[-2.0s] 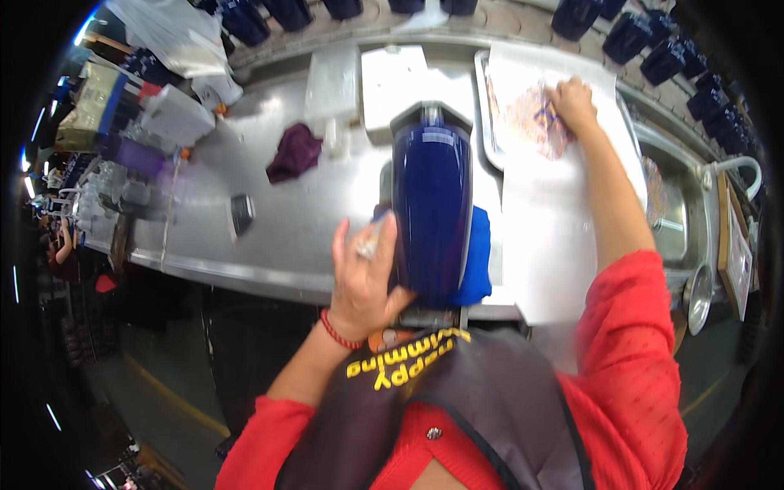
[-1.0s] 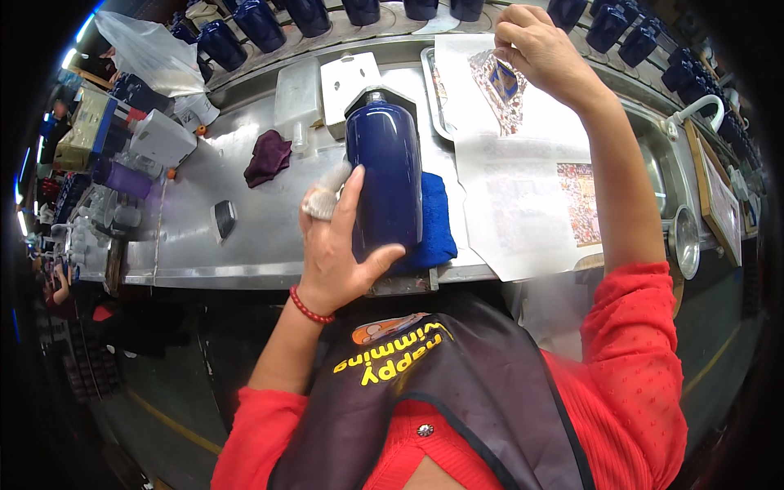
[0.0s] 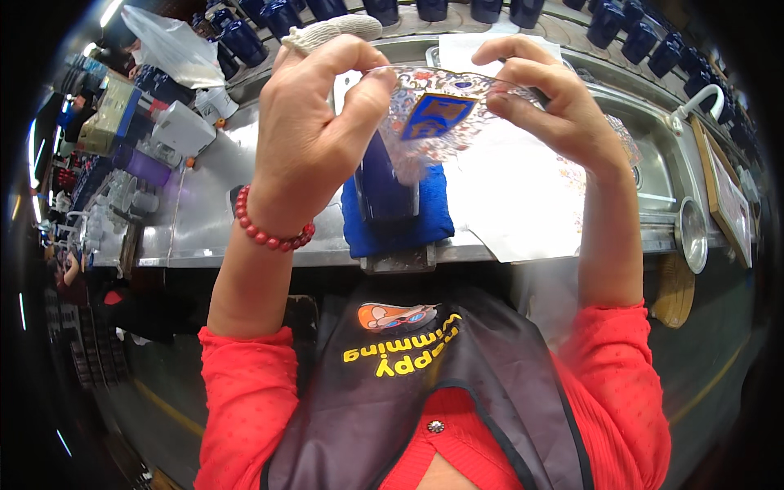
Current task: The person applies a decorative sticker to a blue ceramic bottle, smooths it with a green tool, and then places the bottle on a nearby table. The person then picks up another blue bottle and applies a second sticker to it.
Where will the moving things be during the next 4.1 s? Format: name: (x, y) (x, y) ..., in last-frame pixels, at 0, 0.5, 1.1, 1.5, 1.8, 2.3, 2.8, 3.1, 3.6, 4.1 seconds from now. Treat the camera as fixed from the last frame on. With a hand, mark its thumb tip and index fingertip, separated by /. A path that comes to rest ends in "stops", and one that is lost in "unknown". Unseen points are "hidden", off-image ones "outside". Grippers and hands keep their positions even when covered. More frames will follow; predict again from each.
floral sticker with gold characters on blue: (435, 118) (395, 162) (396, 164) (389, 155) (389, 160) (392, 166) (382, 158) (382, 158) (385, 160) (389, 162)
left hand: (384, 80)/(381, 74) (343, 122)/(349, 136) (350, 125)/(356, 136) (387, 182)/(365, 120) (386, 186)/(367, 126) (410, 243)/(353, 162) (370, 201)/(363, 150) (369, 200)/(359, 143) (379, 172)/(360, 116) unknown
right hand: (486, 111)/(494, 105) (420, 117)/(433, 121) (422, 114)/(422, 122) (423, 113)/(417, 122) (424, 117)/(418, 127) (435, 150)/(428, 120) (419, 236)/(416, 186) (424, 237)/(422, 185) (405, 164)/(413, 118) (409, 165)/(418, 116)

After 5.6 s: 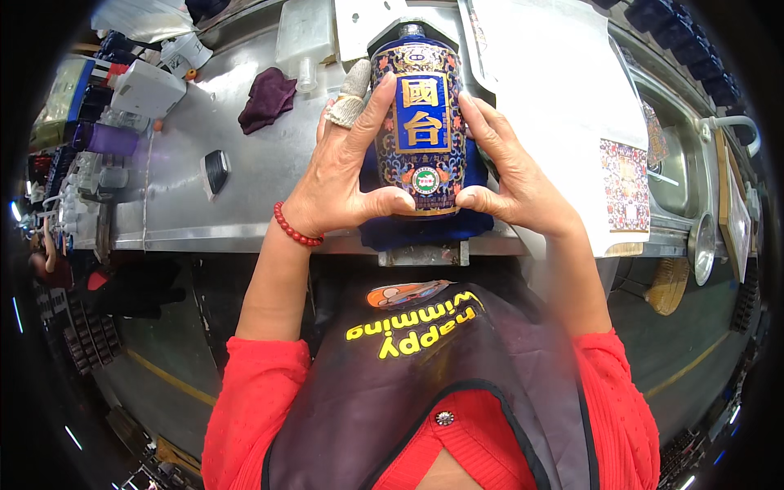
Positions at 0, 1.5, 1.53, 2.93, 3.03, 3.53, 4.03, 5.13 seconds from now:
floral sticker with gold characters on blue: (420, 126) (422, 135) (422, 134) (426, 131) (423, 135) (423, 131) (414, 128) (402, 111)
green flat squeegee: hidden (487, 137) (487, 137) (471, 137) (415, 138) (467, 102) (506, 124) (510, 166)
left hand: (415, 212)/(394, 81) (408, 192)/(379, 76) (407, 193)/(379, 76) (405, 214)/(386, 85) (405, 215)/(385, 86) (436, 207)/(389, 82) (449, 220)/(411, 106) (409, 205)/(456, 182)
right hand: (451, 214)/(457, 99) (452, 197)/(457, 73) (452, 197)/(458, 73) (482, 162)/(463, 117) (437, 127)/(427, 98) (449, 70)/(461, 68) (505, 98)/(499, 101) (515, 140)/(506, 132)

